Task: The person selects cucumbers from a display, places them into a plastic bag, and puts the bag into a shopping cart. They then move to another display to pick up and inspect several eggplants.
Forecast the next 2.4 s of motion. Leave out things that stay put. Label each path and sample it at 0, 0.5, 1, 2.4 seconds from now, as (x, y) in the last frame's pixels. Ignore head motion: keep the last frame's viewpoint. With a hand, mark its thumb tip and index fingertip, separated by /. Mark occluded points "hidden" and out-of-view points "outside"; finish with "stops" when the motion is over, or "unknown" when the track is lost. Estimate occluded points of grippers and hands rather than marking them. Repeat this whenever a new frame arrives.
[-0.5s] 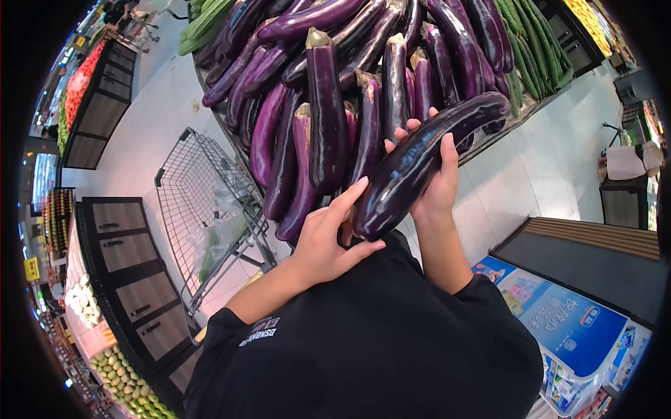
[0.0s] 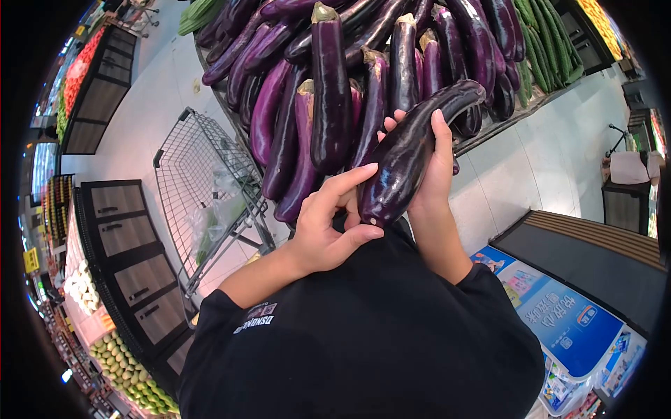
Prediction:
large dark purple eggplant: (413, 145) (451, 123) (441, 127) (419, 66)
left hand: (382, 236)/(367, 164) (381, 226)/(363, 158) (374, 215)/(358, 159) (364, 202)/(348, 147)
right hand: (443, 113)/(406, 112) (441, 140)/(451, 91) (514, 108)/(484, 68) (398, 87)/(433, 63)

